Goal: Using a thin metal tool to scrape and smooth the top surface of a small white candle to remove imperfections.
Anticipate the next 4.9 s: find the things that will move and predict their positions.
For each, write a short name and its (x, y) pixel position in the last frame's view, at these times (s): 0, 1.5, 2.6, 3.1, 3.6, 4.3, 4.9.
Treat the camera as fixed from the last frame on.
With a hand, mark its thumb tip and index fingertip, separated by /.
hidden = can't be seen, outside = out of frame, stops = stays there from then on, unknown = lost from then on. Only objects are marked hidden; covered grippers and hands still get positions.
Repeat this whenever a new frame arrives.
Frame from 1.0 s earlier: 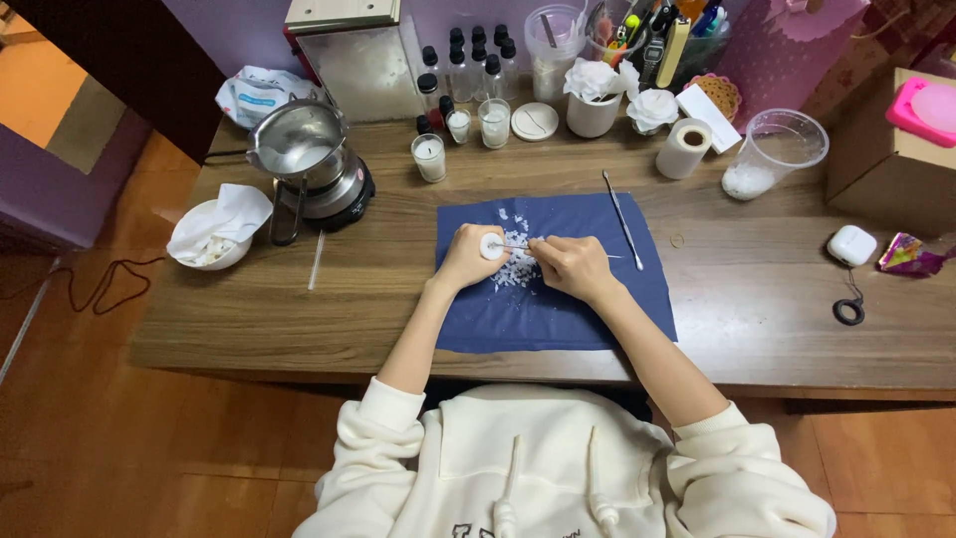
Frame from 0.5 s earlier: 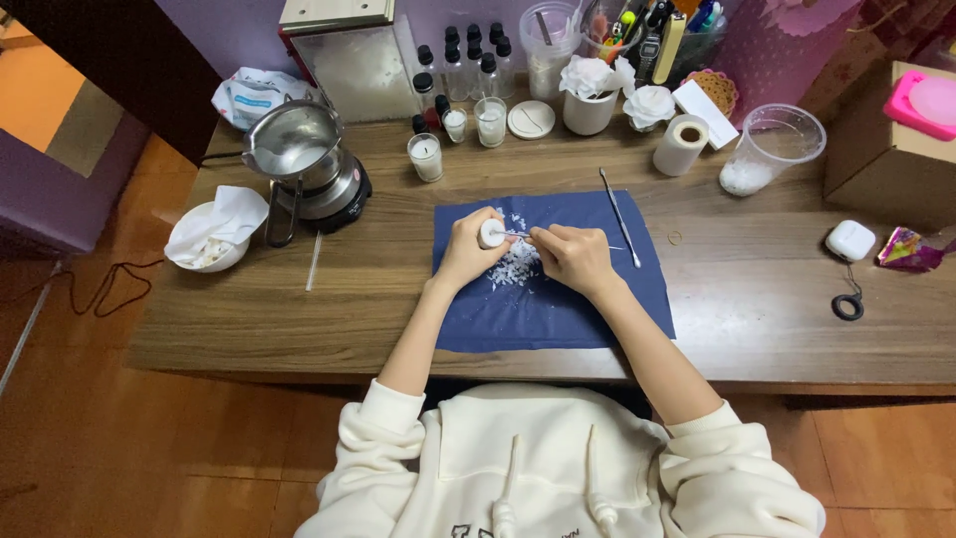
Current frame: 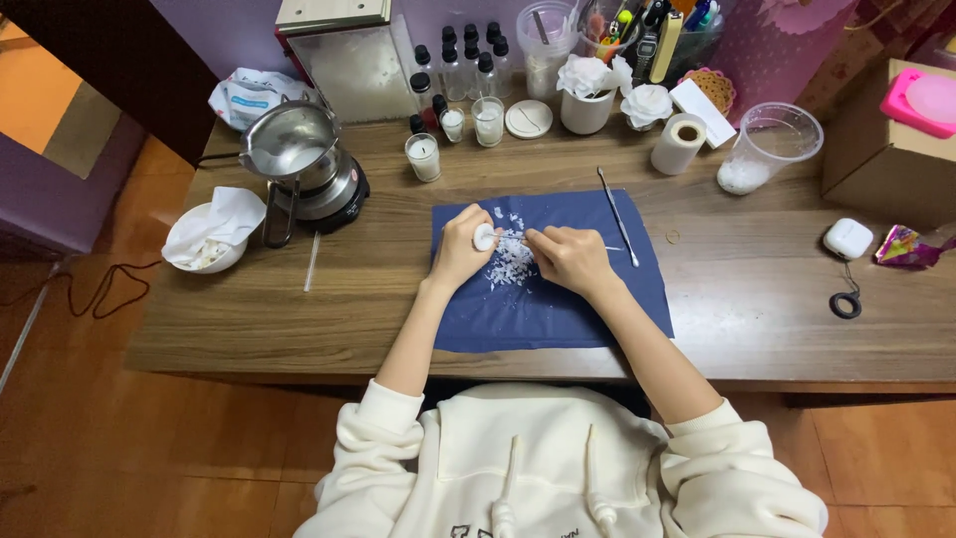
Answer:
thin metal scraping tool: (557, 244) (563, 239) (554, 259) (536, 263) (569, 240) (556, 251) (544, 262)
left hand: (500, 230)/(489, 234) (507, 232)/(493, 236) (495, 224)/(486, 237) (480, 208)/(476, 229) (504, 229)/(495, 229) (501, 224)/(485, 236) (488, 210)/(480, 225)
right hand: (535, 238)/(531, 242) (534, 234)/(531, 236) (523, 252)/(516, 257) (508, 251)/(499, 256) (543, 236)/(524, 235) (533, 247)/(520, 253) (514, 252)/(510, 253)

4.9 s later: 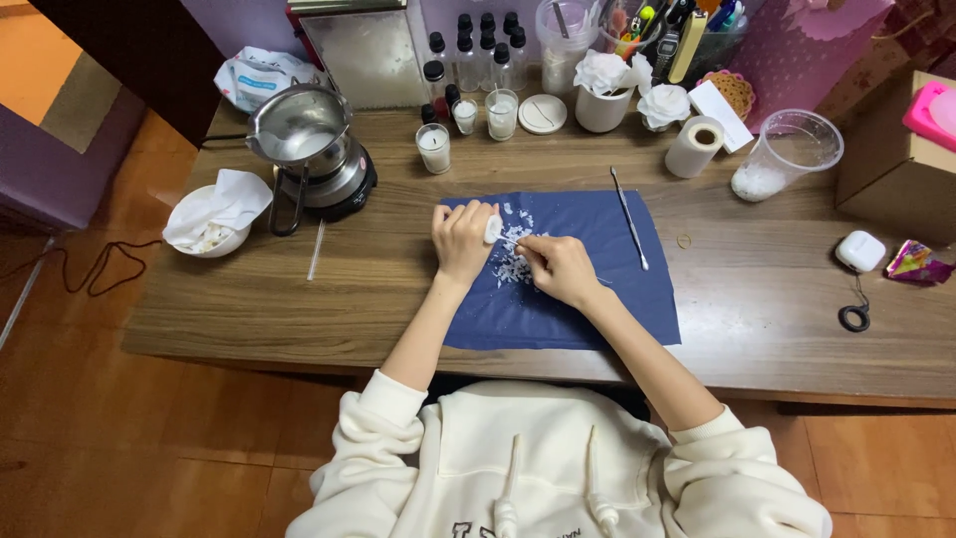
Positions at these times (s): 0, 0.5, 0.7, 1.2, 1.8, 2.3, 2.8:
thin metal scraping tool: (551, 260) (545, 262) (557, 259) (577, 243) (579, 243) (569, 254) (555, 261)
left hand: (497, 204)/(489, 220) (497, 202)/(490, 217) (508, 210)/(499, 222) (514, 249)/(508, 231) (504, 234)/(498, 235) (496, 228)/(493, 236) (484, 224)/(485, 234)
right hand: (522, 249)/(517, 250) (516, 251)/(512, 255) (525, 246)/(523, 246) (553, 240)/(534, 238) (551, 237)/(528, 231) (537, 247)/(532, 255) (525, 254)/(526, 263)

